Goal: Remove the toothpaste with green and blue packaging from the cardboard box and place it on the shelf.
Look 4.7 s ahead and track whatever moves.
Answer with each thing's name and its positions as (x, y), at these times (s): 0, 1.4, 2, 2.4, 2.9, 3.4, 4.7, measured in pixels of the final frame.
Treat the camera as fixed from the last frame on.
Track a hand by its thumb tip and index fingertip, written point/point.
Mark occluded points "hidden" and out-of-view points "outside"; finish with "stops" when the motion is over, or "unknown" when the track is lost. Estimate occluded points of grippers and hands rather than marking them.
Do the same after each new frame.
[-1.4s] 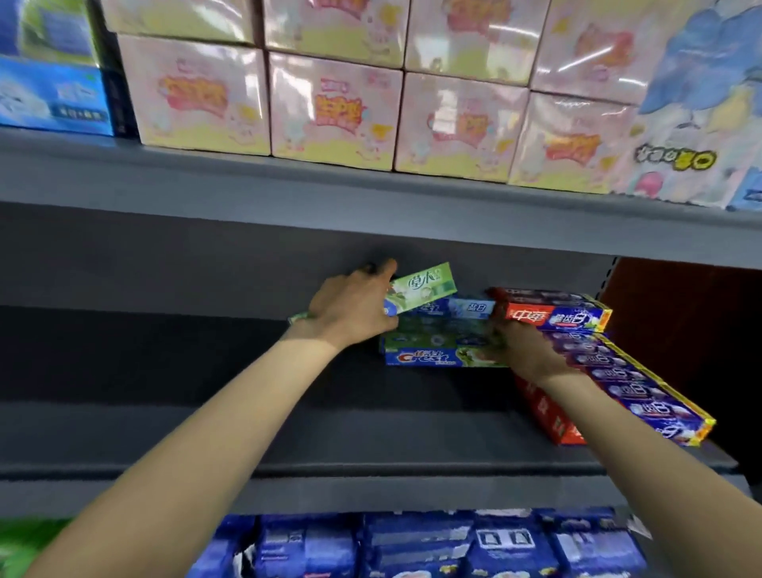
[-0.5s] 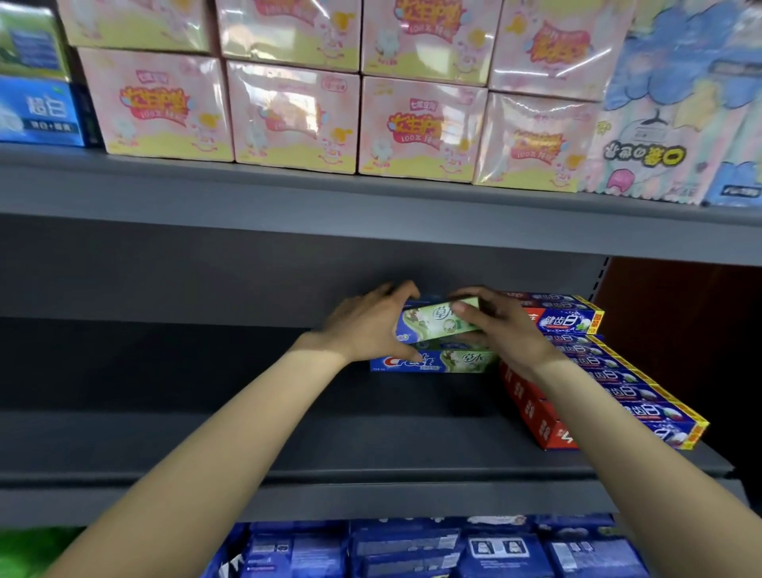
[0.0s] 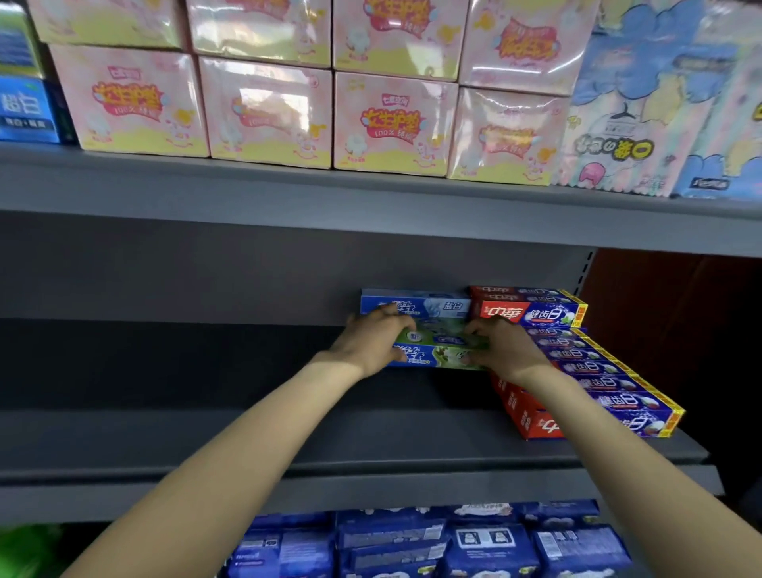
left hand: (406, 356)/(413, 326) (324, 359)/(325, 348) unknown
right hand: (464, 357)/(461, 329) (366, 371)/(355, 358) unknown

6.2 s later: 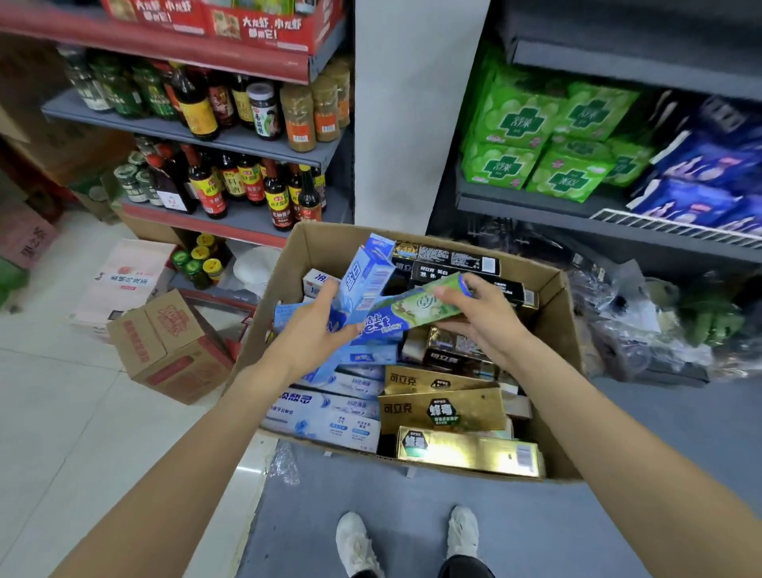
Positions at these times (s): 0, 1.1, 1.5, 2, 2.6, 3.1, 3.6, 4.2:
green and blue toothpaste box: (402, 311) outside outside outside outside outside stops
light blue Crest toothpaste box: (350, 304) outside outside outside outside outside outside outside
left hand: (365, 319)/(348, 298) outside outside outside outside outside outside outside
right hand: (433, 291)/(436, 289) outside outside outside outside outside outside outside

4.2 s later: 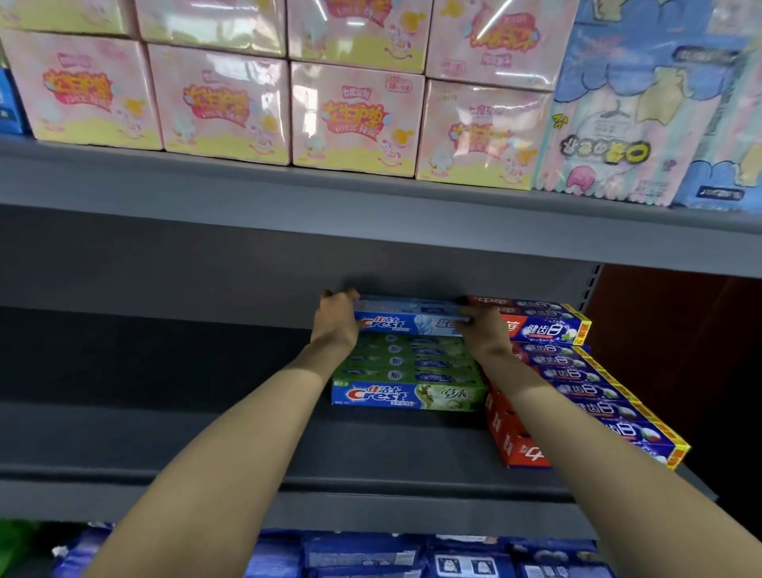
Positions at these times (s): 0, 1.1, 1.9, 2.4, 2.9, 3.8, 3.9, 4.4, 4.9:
left hand: (365, 321)/(358, 297) (306, 334)/(314, 331) unknown
right hand: (458, 320)/(457, 308) (367, 344)/(352, 340) unknown

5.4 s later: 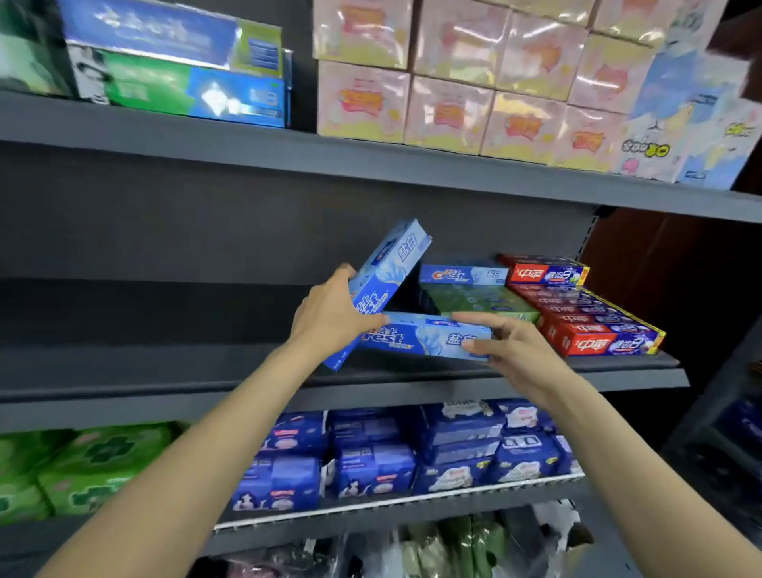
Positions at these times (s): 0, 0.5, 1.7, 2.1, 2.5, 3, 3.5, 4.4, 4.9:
light blue Crest toothpaste box: (423, 336) (493, 266) hidden (504, 264) (504, 264) hidden hidden hidden hidden
light blue Crest toothpaste box: (377, 291) (436, 260) (471, 273) (478, 282) (476, 288) stops
left hand: (390, 319)/(358, 288) (452, 280)/(419, 260) (478, 292)/(466, 267) (473, 292)/(469, 258) (457, 291)/(434, 262) (446, 295)/(444, 284) outside unknown
right hand: (459, 348)/(448, 320) (516, 264)/(519, 254) (504, 274)/(494, 241) (506, 277)/(502, 265) (509, 282)/(503, 270) (486, 286)/(475, 285) outside unknown

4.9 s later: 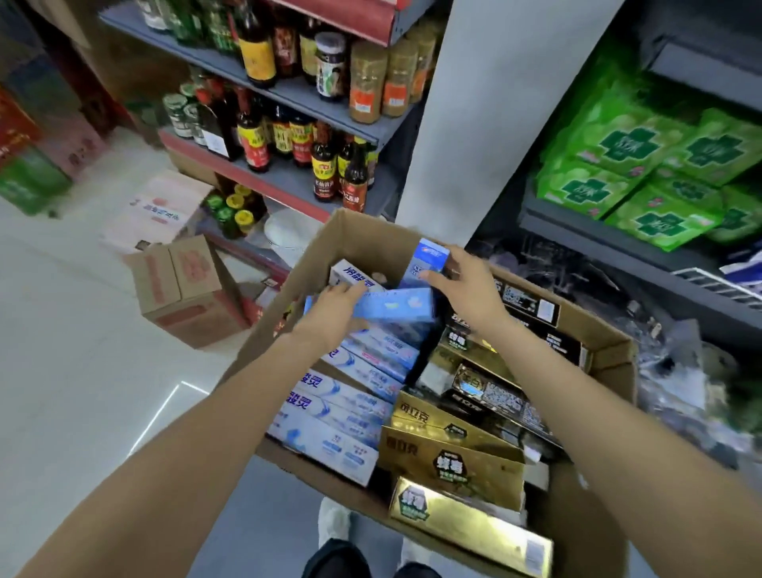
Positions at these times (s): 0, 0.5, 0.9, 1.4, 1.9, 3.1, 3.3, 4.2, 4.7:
light blue Crest toothpaste box: (374, 305) (454, 215) outside outside outside outside outside outside outside
light blue Crest toothpaste box: (421, 272) (505, 255) outside outside outside outside stops
left hand: (367, 318)/(363, 286) (477, 202)/(447, 224) outside outside outside outside outside outside outside
right hand: (421, 271)/(426, 263) (571, 193)/(563, 203) outside outside outside outside outside outside outside

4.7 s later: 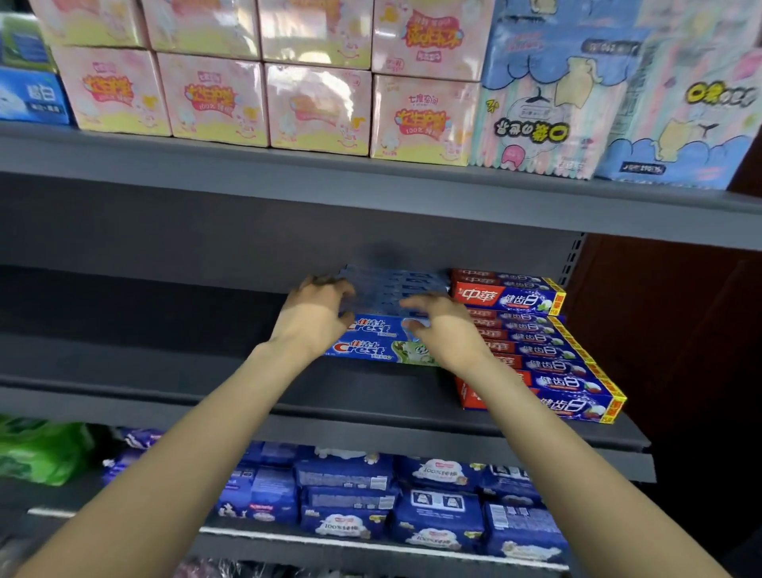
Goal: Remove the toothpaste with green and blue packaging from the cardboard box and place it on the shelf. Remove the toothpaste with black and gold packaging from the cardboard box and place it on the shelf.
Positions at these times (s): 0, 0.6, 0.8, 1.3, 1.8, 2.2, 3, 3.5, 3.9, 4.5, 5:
black and gold toothpaste box: hidden outside outside outside outside outside outside outside outside (3, 352) (137, 277)
black and gold toothpaste box: hidden outside outside outside outside outside outside outside outside (74, 370) (226, 292)
left hand: (348, 304)/(351, 285) outside outside outside outside outside outside outside outside outside/(22, 345) (139, 283)/(128, 272)
right hand: (408, 319)/(400, 300) outside outside outside outside outside outside outside outside (21, 352)/(26, 370) (211, 276)/(221, 282)

